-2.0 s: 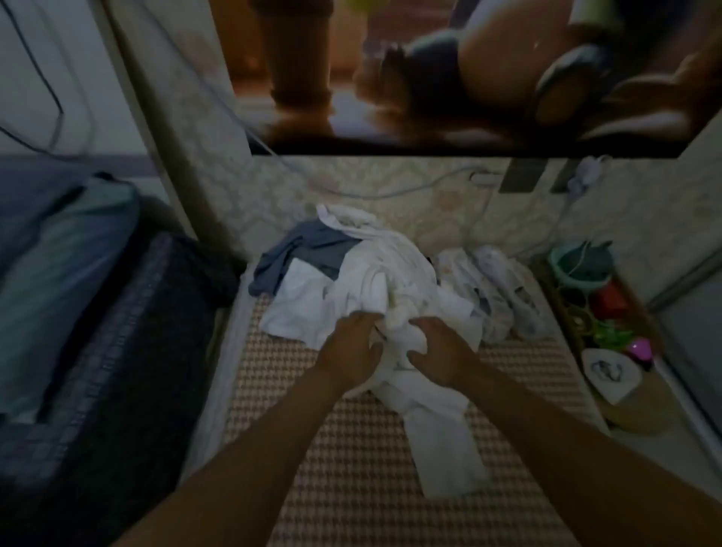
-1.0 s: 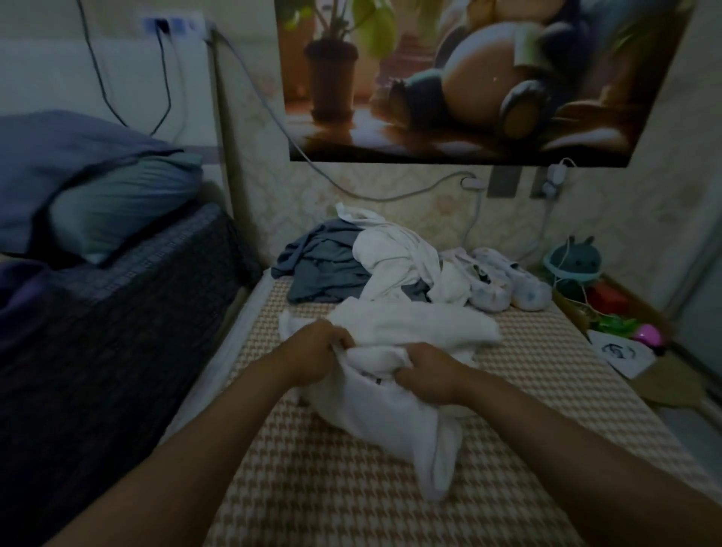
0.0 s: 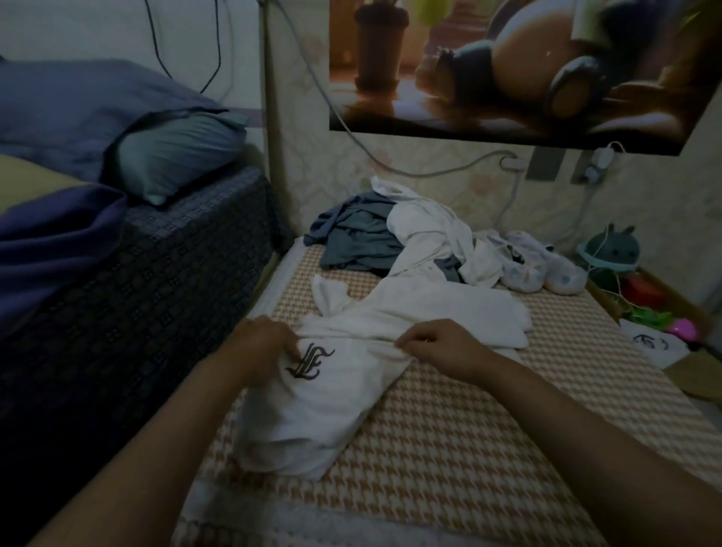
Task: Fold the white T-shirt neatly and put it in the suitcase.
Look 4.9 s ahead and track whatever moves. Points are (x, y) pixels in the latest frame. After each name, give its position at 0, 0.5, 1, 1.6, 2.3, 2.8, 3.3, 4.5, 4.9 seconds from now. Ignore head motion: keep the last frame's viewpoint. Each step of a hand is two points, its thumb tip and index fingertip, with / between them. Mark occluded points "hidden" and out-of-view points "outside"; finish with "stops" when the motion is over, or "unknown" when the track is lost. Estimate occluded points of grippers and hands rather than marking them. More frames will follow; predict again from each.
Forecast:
white T-shirt with black letter logo: (378, 350) (392, 334) (393, 407) (385, 423) (408, 383) (445, 369) (447, 345) (426, 350) (418, 340)
left hand: (278, 367)/(303, 359) (310, 353)/(316, 340) (297, 414)/(292, 400) (298, 439)/(307, 439) (360, 263)/(358, 280) (404, 328)/(415, 315) (403, 385)/(385, 324) (366, 342)/(366, 327) (333, 320)/(340, 311)
right hand: (403, 346)/(395, 348) (397, 336)/(403, 342) (367, 394)/(370, 367) (387, 407)/(388, 420) (445, 272)/(439, 257) (467, 319)/(472, 297) (504, 355)/(492, 328) (451, 342)/(437, 325) (446, 333)/(456, 345)

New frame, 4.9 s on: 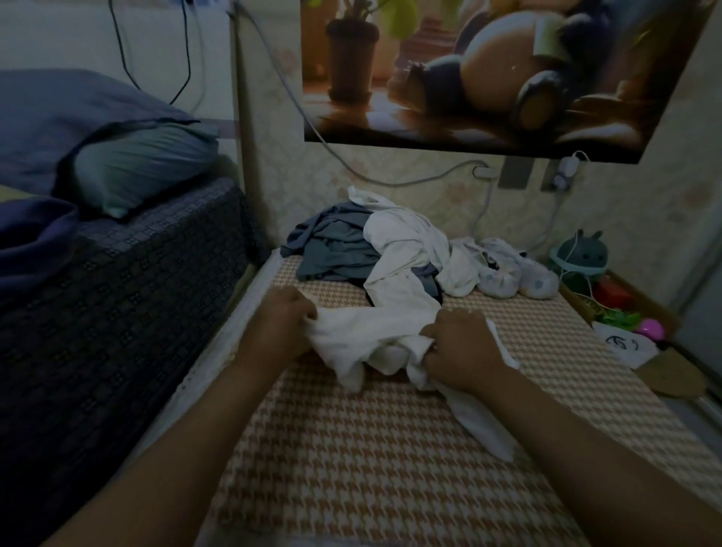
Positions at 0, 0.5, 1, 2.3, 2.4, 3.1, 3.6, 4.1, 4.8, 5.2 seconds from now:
white T-shirt with black letter logo: (393, 350) (353, 396) (349, 390) (336, 434) (339, 432) (368, 412) (388, 374) (385, 373) (407, 375) (396, 374)
left hand: (306, 332)/(312, 322) (331, 421)/(343, 364) (299, 374)/(277, 364) (308, 349)/(313, 346) (322, 356)/(331, 332) (354, 335)/(362, 323) (348, 269)/(355, 276) (446, 333)/(436, 310) (413, 313)/(421, 303) (373, 279)/(376, 283)
right hand: (419, 342)/(431, 353) (373, 385)/(350, 378) (421, 344)/(427, 360) (364, 355)/(368, 320) (382, 355)/(384, 336) (451, 334)/(448, 302) (480, 291)/(478, 304) (495, 332)/(521, 322) (504, 326)/(491, 313) (431, 313)/(429, 289)

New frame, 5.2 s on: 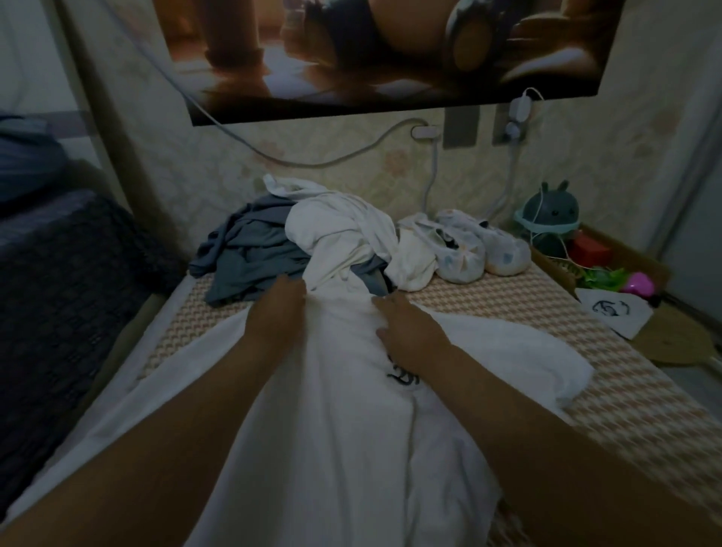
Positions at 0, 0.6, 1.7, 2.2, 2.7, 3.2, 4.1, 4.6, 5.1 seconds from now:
white T-shirt with black letter logo: (344, 417) (320, 452) (312, 524) (293, 504) (279, 483) outside (344, 453) (350, 462) (371, 454)
left hand: (294, 294)/(301, 298) (382, 416)/(368, 405) outside outside (228, 530)/(255, 486) outside (501, 383)/(475, 394) (541, 372)/(536, 365) (488, 432)/(461, 382)
right hand: (379, 324)/(372, 293) (425, 393)/(396, 380) outside/(428, 536) (447, 505)/(417, 468) (414, 476)/(413, 457) (547, 500)/(514, 504) (555, 355)/(566, 346) (618, 319)/(624, 300) (521, 389)/(510, 361)

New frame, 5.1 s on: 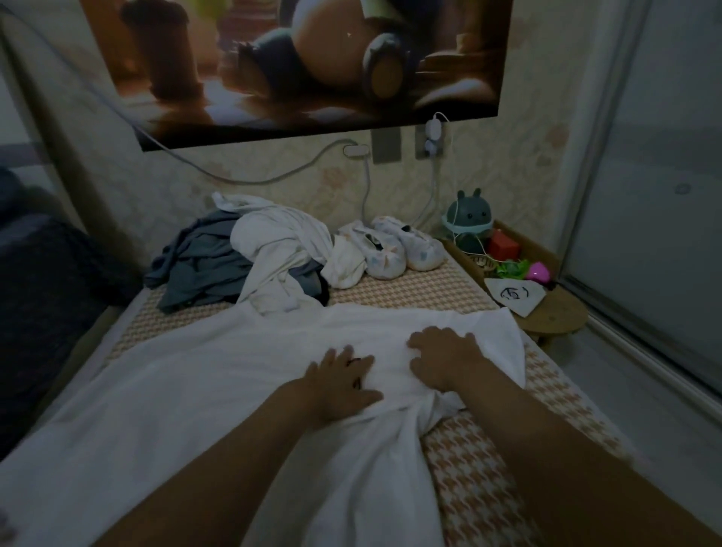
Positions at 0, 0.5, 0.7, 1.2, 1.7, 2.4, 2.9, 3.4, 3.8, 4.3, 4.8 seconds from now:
white T-shirt with black letter logo: (293, 417) (292, 409) (297, 407) (284, 396) (268, 401) (263, 415) (254, 465) (230, 510) (245, 528) (197, 542) (232, 416)
left hand: (381, 390)/(370, 356) (239, 313)/(241, 288) (231, 317)/(232, 305) (236, 331)/(226, 288) (102, 376)/(101, 386) (122, 397)/(127, 373) (206, 529)/(223, 445) outside outside outside (209, 448)/(217, 413)
right hand: (413, 357)/(411, 338) (343, 303)/(337, 296) (341, 312)/(351, 302) (316, 315)/(334, 280) (162, 381)/(174, 346) (179, 406)/(194, 367) (314, 479)/(304, 426) outside/(393, 544) (501, 524)/(488, 524) (373, 459)/(365, 463) (342, 360)/(317, 324)

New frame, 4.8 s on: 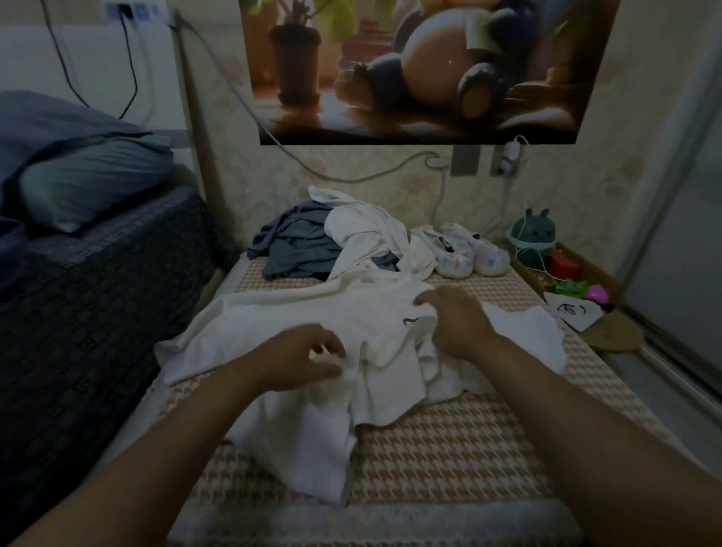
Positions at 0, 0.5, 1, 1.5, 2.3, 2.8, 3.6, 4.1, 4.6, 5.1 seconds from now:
white T-shirt with black letter logo: (352, 355) (350, 343) (356, 338) (351, 334) (349, 344) (361, 344) (371, 367) (381, 364) (355, 361) (357, 360)
left hand: (342, 371)/(347, 348) (281, 309)/(285, 315) (305, 342)/(286, 321) (283, 335)/(278, 325) (373, 423)/(371, 385) (411, 397)/(412, 390) (365, 318)/(360, 313) (348, 295)/(350, 276) (276, 316)/(258, 300) (251, 309)/(252, 289)
right hand: (434, 330)/(416, 299) (426, 288)/(430, 300) (377, 316)/(377, 290) (335, 370)/(334, 334) (455, 357)/(462, 324) (503, 362)/(493, 346) (452, 309)/(449, 286) (464, 302)/(462, 285) (368, 296)/(370, 293) (313, 329)/(320, 305)

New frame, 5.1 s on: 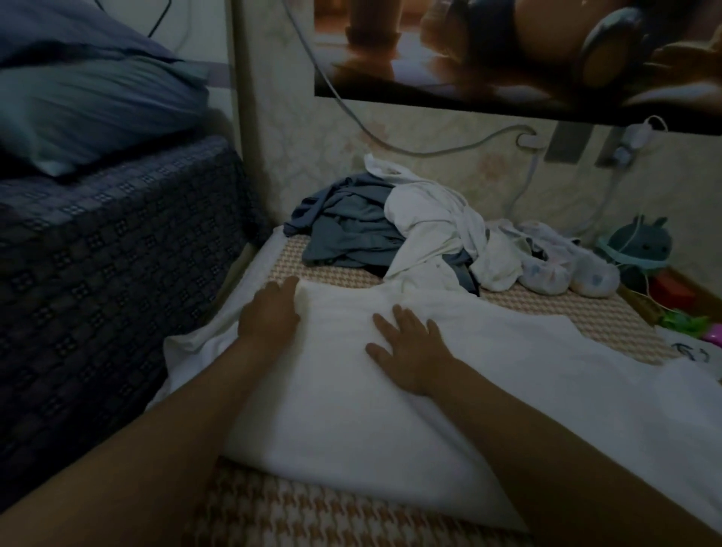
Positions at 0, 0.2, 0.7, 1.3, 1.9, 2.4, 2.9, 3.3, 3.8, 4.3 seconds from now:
white T-shirt with black letter logo: (423, 395) (424, 399) (441, 398) (431, 397) (455, 405) (459, 407) (479, 405) (474, 392) (499, 396) (520, 418)
left hand: (290, 306)/(293, 280) (281, 322)/(296, 296) (313, 391)/(309, 349) (665, 509)/(648, 441) outside outside outside (687, 382)/(697, 358) outside/(718, 364) (541, 328)/(581, 354)
right hand: (369, 345)/(377, 312) (362, 346)/(368, 313) (398, 418)/(397, 368) (684, 468)/(657, 445) outside (704, 413)/outside outside outside outside (716, 397)/outside

